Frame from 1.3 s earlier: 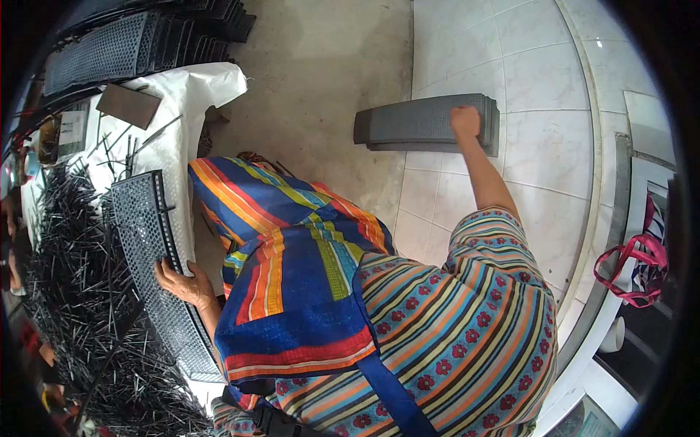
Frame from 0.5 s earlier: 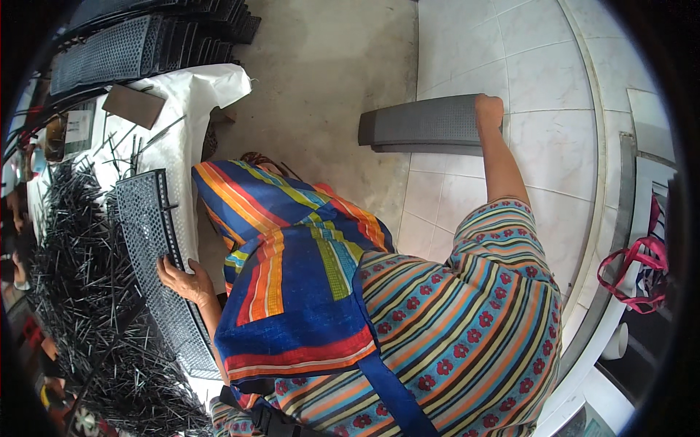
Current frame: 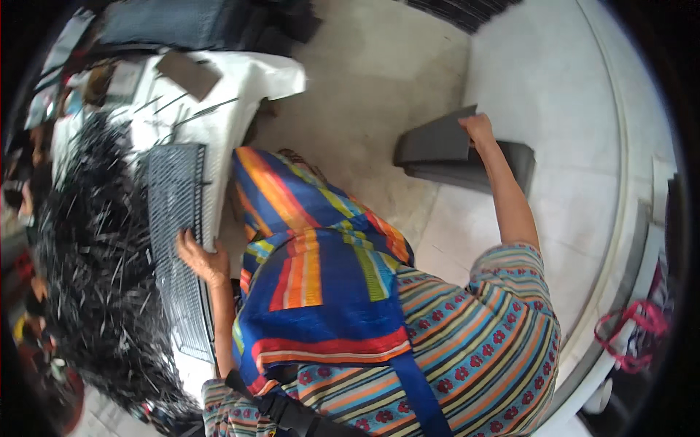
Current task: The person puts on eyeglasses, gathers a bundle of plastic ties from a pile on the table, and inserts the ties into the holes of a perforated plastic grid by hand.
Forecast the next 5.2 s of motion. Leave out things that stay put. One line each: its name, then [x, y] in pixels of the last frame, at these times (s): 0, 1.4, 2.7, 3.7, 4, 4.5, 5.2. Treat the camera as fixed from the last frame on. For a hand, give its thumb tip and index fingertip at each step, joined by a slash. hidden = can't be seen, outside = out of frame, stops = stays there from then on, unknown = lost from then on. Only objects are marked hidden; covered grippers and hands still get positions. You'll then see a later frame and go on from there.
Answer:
black perforated plastic grid with long hook: [178, 253] [178, 253] [178, 253] [178, 253] [178, 253] [178, 253] [182, 208]
grey flexible mesh sheet: [437, 140] [318, 159] [315, 143] [349, 146] [365, 149] [270, 136] [342, 119]
left hand: [213, 239]/[187, 230] [273, 210]/[247, 189] [220, 273]/[208, 263] [329, 147]/[321, 139] [343, 151]/[342, 149] [214, 127]/[222, 142] [128, 197]/[138, 187]
right hand: [458, 119]/[462, 124] [325, 151]/[325, 150] [321, 124]/[310, 121] [349, 133]/[350, 128] [363, 145]/[361, 143] [336, 108]/[337, 101] [389, 106]/[404, 110]

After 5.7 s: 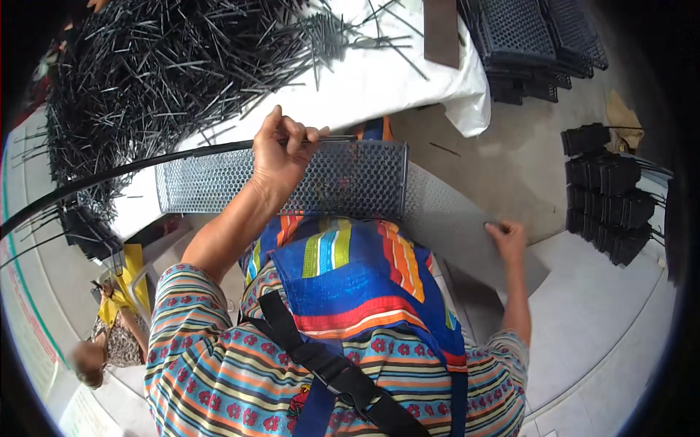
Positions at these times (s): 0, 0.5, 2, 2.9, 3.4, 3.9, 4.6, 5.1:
black perforated plastic grid with long hook: [282, 180] [276, 190] [275, 197] [268, 194] [270, 191] [283, 168] [282, 149] [273, 132]
grey flexible mesh sheet: [443, 216] [444, 188] [428, 166] [359, 155] [331, 154] hidden hidden hidden
dark-framed eyeglasses: [370, 44] [370, 44] [370, 44] [370, 44] [370, 44] [370, 44] [399, 31] [302, 158]
left hand: [277, 108]/[287, 134] [251, 161]/[263, 195] [266, 162]/[279, 201] [253, 150]/[262, 185] [247, 151]/[259, 187] [242, 68]/[249, 92] [256, 130]/[265, 119] [284, 154]/[266, 132]
right hand: [487, 227]/[506, 236] [496, 182]/[522, 187] [491, 158]/[496, 162] [429, 164]/[423, 166] [409, 173]/[388, 173] [404, 80]/[409, 88] [423, 33]/[423, 36] [362, 129]/[366, 131]

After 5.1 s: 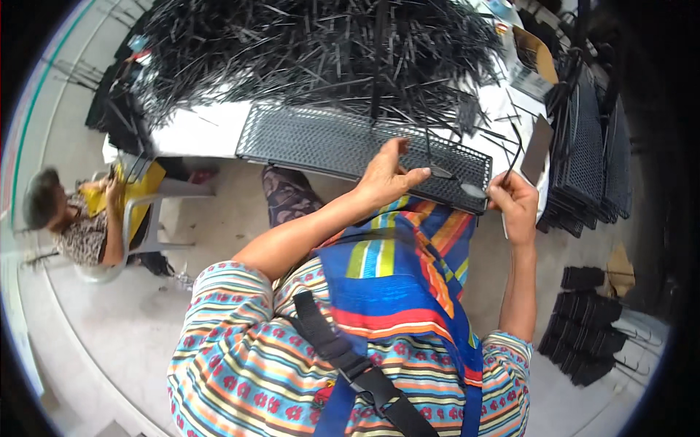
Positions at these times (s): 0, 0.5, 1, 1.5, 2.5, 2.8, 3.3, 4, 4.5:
black perforated plastic grid with long hook: [366, 151] [366, 151] [366, 151] [366, 151] [366, 151] [366, 151] [367, 157] [399, 171] [409, 176]
dark-framed eyeglasses: [457, 181] [370, 186] [357, 221] [408, 294] hidden hidden hidden hidden hidden
left hand: [424, 172]/[408, 148] [343, 168]/[346, 158] [297, 203]/[297, 186] [281, 317]/[318, 256] [267, 235]/[256, 173] [252, 223]/[217, 160] [252, 126]/[244, 136] [290, 154]/[286, 158] [350, 104]/[341, 73]
right hand: [491, 186]/[492, 189] [414, 178]/[423, 180] [420, 225]/[436, 204] [478, 345]/[488, 293] [551, 263]/[550, 244] [548, 231]/[552, 211] [473, 176]/[477, 181] [506, 187]/[502, 190] [514, 196]/[516, 201]

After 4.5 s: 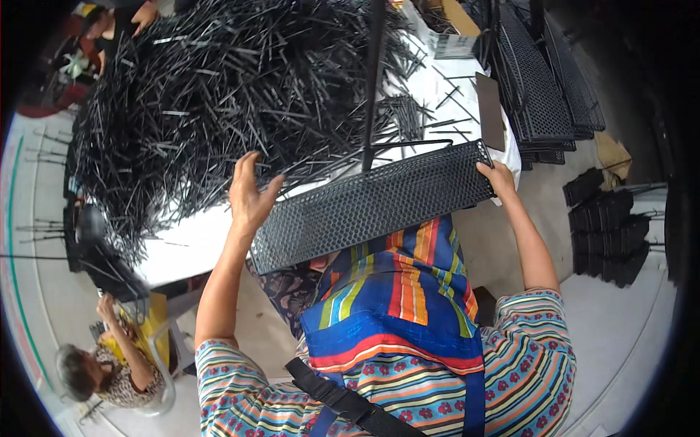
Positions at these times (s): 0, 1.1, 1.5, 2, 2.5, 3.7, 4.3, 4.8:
bundle of black plastic ties: hidden hidden [294, 79] [299, 81] [324, 73] [371, 64] [368, 55] [381, 54]
left hand: [279, 178]/[256, 154] [295, 95]/[259, 72] [285, 92]/[256, 75] [288, 93]/[274, 76] [328, 96]/[321, 78] [359, 74]/[352, 62] [390, 68]/[388, 65] [390, 58]/[393, 58]
right hand: [479, 166]/[484, 168] [324, 58]/[329, 73] [305, 62]/[317, 74] [303, 69]/[314, 82] [334, 71]/[337, 74] [395, 77]/[386, 74] [380, 108]/[379, 97] [425, 68]/[409, 82]

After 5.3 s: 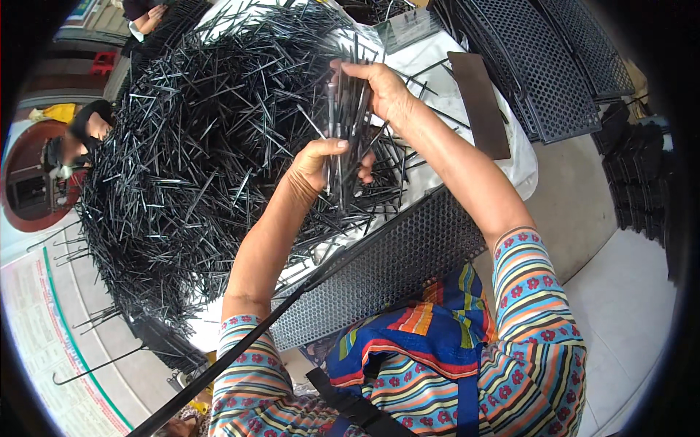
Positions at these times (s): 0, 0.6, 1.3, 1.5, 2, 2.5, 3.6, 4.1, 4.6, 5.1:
black perforated plastic grid with long hook: [383, 265] [383, 265] [383, 265] [383, 265] [383, 265] [383, 265] [383, 265] [363, 253] [367, 244] [387, 222]
bundle of black plastic ties: [345, 131] [313, 148] [314, 143] [301, 133] [274, 132] [253, 126] [226, 211] [253, 298] [261, 305] [275, 291]
left hand: [344, 144]/[373, 135] [321, 181]/[332, 168] [307, 129]/[317, 123] [297, 122]/[306, 112] [258, 112]/[253, 107] [283, 114]/[269, 99] [247, 226]/[242, 222] [267, 296]/[265, 296] [273, 297]/[269, 294] [286, 289]/[282, 289]
right hand: [342, 66]/[332, 67] [334, 14]/[329, 20] [256, 99]/[272, 104] [300, 59]/[296, 72] [350, 162]/[349, 157] [294, 95]/[275, 110] [355, 111]/[372, 71] [487, 162]/[504, 158] [479, 159]/[481, 168] [515, 131]/[515, 132]

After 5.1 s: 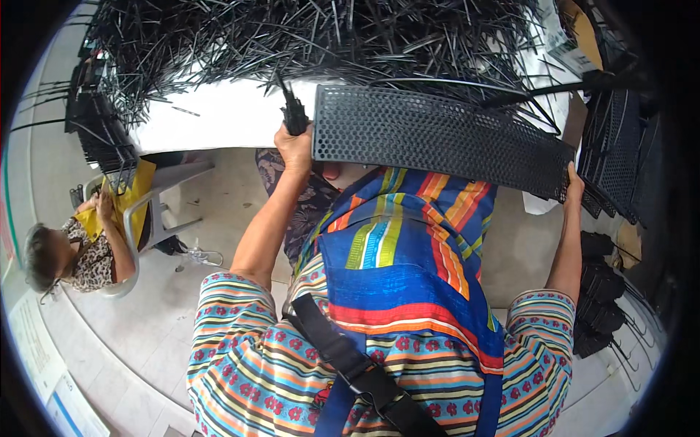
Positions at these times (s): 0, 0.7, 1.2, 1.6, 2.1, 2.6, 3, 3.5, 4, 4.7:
black perforated plastic grid with long hook: [451, 137] [471, 162] [487, 150] stops
bundle of black plastic ties: [294, 118] [285, 125] [397, 181] [403, 228] [393, 195] [388, 190] [374, 198] [360, 194] [356, 182] [355, 181]
small bunch of black plastic ties: hidden hidden hidden hidden [424, 195] [421, 190] [441, 183] [416, 91] [398, 92] [384, 101]
left hand: [309, 123]/[306, 121] [311, 130]/[307, 120] [418, 215]/[424, 191] [422, 262]/[426, 235] [413, 220]/[414, 199] [405, 209]/[408, 190] [394, 220]/[392, 211] [387, 219]/[386, 213] [379, 205]/[379, 200] [376, 202]/[379, 191]
right hand: [570, 161]/[563, 165] [583, 186]/[578, 194] [489, 159]/[506, 121] [491, 190]/[454, 158] [425, 185]/[428, 188] [424, 173]/[425, 177] [464, 161]/[463, 158] [419, 86]/[421, 77] [398, 96]/[400, 88] [384, 107]/[387, 90]

